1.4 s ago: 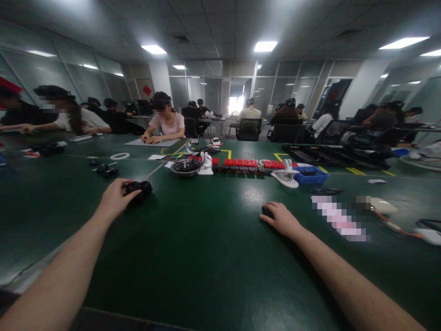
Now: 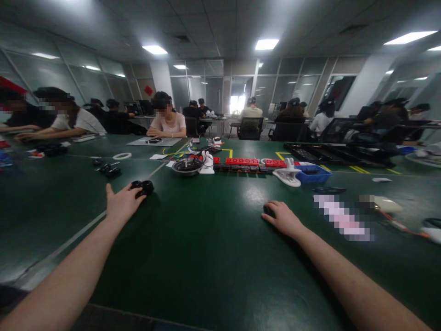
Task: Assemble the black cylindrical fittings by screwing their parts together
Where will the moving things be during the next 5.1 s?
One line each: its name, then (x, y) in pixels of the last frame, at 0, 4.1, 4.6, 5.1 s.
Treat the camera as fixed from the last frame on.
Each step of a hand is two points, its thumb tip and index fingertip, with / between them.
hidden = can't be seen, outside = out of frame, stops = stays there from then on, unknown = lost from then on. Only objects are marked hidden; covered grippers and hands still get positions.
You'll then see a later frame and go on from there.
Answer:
black cylindrical fitting: (136, 186) hidden (197, 185) (221, 190)

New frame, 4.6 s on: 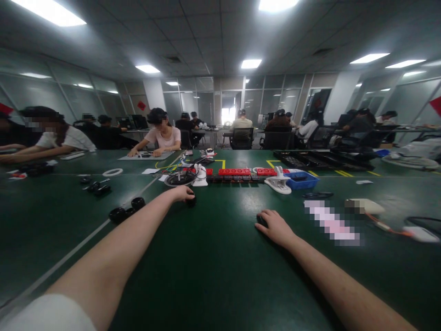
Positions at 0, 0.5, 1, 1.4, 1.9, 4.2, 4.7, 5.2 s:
black cylindrical fitting: (190, 199) (215, 202) (226, 204) stops
black cylindrical fitting: (138, 203) (138, 203) (138, 203) (138, 203) (138, 203) (149, 202) (160, 200) (176, 203)
left hand: (194, 198)/(193, 195) (218, 201)/(216, 197) (230, 204)/(228, 200) (230, 204)/(228, 200) (231, 202)/(228, 198) (156, 199)/(152, 196) (167, 198)/(163, 194) (182, 203)/(180, 196)

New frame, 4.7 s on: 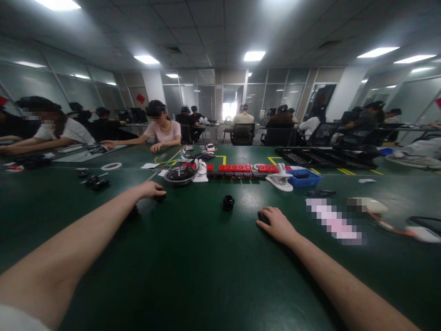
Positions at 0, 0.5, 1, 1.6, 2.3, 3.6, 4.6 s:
black cylindrical fitting: (160, 196) (176, 199) (187, 206) (206, 216) (229, 228) (252, 219) (246, 204)
left hand: (167, 193)/(163, 189) (182, 199)/(181, 192) (192, 205)/(193, 196) (211, 221)/(215, 210) (234, 238)/(238, 223) (258, 229)/(258, 218) (253, 208)/(252, 199)

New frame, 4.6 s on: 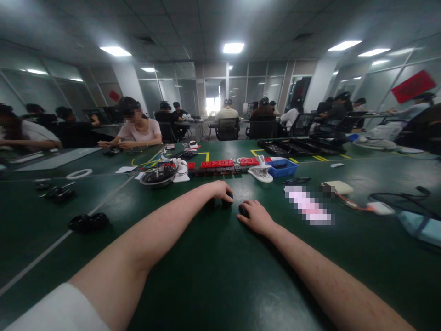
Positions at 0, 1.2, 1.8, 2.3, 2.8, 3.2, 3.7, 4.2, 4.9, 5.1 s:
black cylindrical fitting: (79, 224) (79, 224) (79, 224) (79, 224) (79, 224) (88, 214) (117, 202) (145, 198) (174, 202) (185, 206)
left hand: (233, 203)/(233, 194) (235, 189)/(233, 184) (110, 180)/(113, 179) unknown

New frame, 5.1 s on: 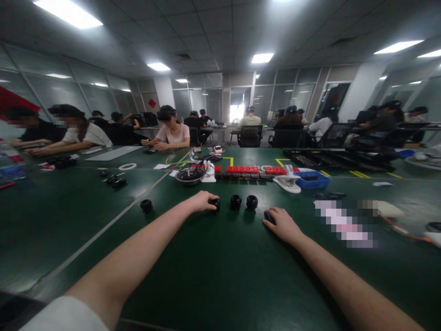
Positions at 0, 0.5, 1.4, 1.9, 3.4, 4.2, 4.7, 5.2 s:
black cylindrical fitting: (214, 204) (233, 217) (235, 219) stops
left hand: (215, 208)/(219, 198) (234, 222)/(239, 210) (237, 226)/(243, 210) (195, 197)/(194, 185) (200, 226)/(207, 217) (256, 270)/(269, 264) (275, 252)/(285, 250) (274, 239)/(271, 232)

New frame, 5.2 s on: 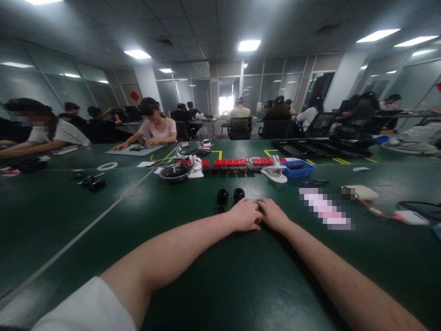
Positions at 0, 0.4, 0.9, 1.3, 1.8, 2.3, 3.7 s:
black cylindrical fitting: (221, 210) (221, 210) (221, 210) (221, 210) (221, 212) (222, 209) (223, 199)
black cylindrical fitting: (123, 206) (123, 206) (123, 206) (123, 206) (245, 211) (241, 208) (239, 197)
left hand: (261, 230)/(258, 223) (266, 223)/(256, 212) (264, 207)/(257, 200) (227, 223)/(223, 196) (223, 223)/(221, 202) (226, 217)/(221, 206) (227, 206)/(222, 198)
right hand: (257, 212)/(253, 208) (255, 210)/(254, 209) (255, 211)/(253, 206) (255, 205)/(252, 205) (244, 220)/(247, 212) (243, 215)/(247, 212) (240, 203)/(243, 201)

